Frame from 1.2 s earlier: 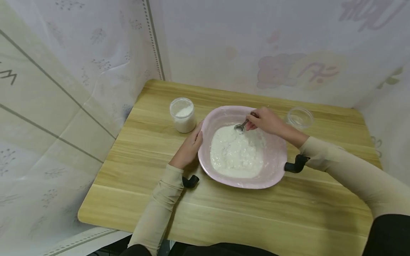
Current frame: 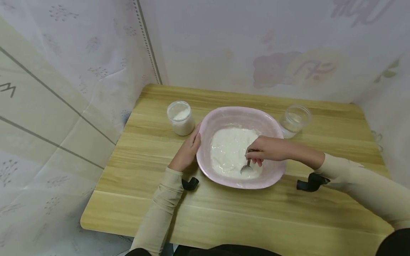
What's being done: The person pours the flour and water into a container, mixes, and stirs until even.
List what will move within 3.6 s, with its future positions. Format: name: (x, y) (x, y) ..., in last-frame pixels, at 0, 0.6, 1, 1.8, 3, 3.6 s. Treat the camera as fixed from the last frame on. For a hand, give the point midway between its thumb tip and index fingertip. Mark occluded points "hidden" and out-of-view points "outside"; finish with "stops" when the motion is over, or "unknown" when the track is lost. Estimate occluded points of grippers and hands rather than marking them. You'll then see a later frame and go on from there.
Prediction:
small metal spoon: (247, 164) (259, 131) (241, 123) (227, 161) (245, 123) (217, 145)
right hand: (243, 159) (255, 126) (238, 119) (223, 155) (245, 119) (215, 139)

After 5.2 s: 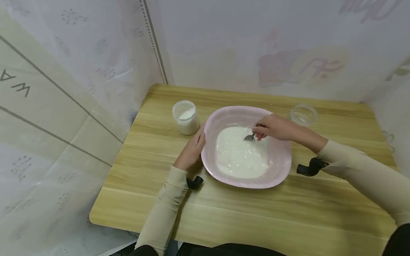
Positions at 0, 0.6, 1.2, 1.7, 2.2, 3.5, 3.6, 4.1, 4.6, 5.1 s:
small metal spoon: (252, 135) (237, 162) (240, 125) (265, 143) (240, 162) (261, 130) (258, 127) (233, 123) (225, 151) (244, 157)
right hand: (249, 133) (233, 156) (236, 125) (259, 142) (237, 157) (259, 125) (256, 122) (231, 118) (222, 143) (253, 150)

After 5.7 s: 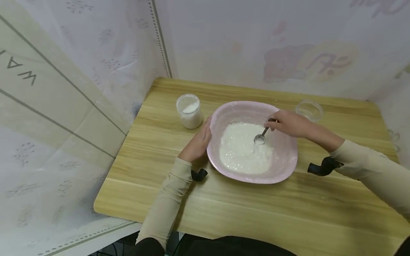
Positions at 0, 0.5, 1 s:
small metal spoon: (263, 134) (273, 151) (233, 148)
right hand: (262, 126) (268, 145) (234, 147)

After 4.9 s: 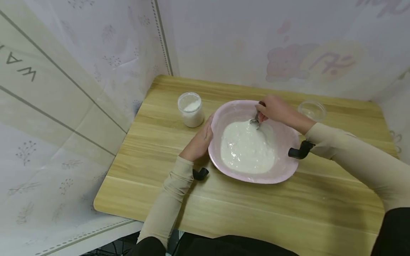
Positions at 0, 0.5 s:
small metal spoon: (256, 118) (233, 120)
right hand: (253, 112) (233, 111)

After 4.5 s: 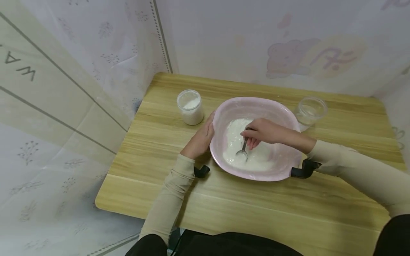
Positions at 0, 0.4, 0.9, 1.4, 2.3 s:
small metal spoon: (243, 149) (255, 130) (260, 117) (251, 143) (270, 123)
right hand: (241, 138) (252, 119) (255, 109) (247, 136) (264, 118)

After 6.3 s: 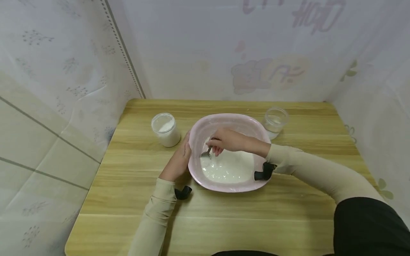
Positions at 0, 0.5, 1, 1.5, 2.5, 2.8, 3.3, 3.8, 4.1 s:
small metal spoon: (208, 151) (238, 168) (239, 136) (249, 153) (228, 132) (246, 141) (224, 161) (229, 133) (247, 145)
right hand: (204, 148) (230, 160) (235, 133) (242, 149) (225, 130) (239, 138) (219, 152) (226, 128) (238, 139)

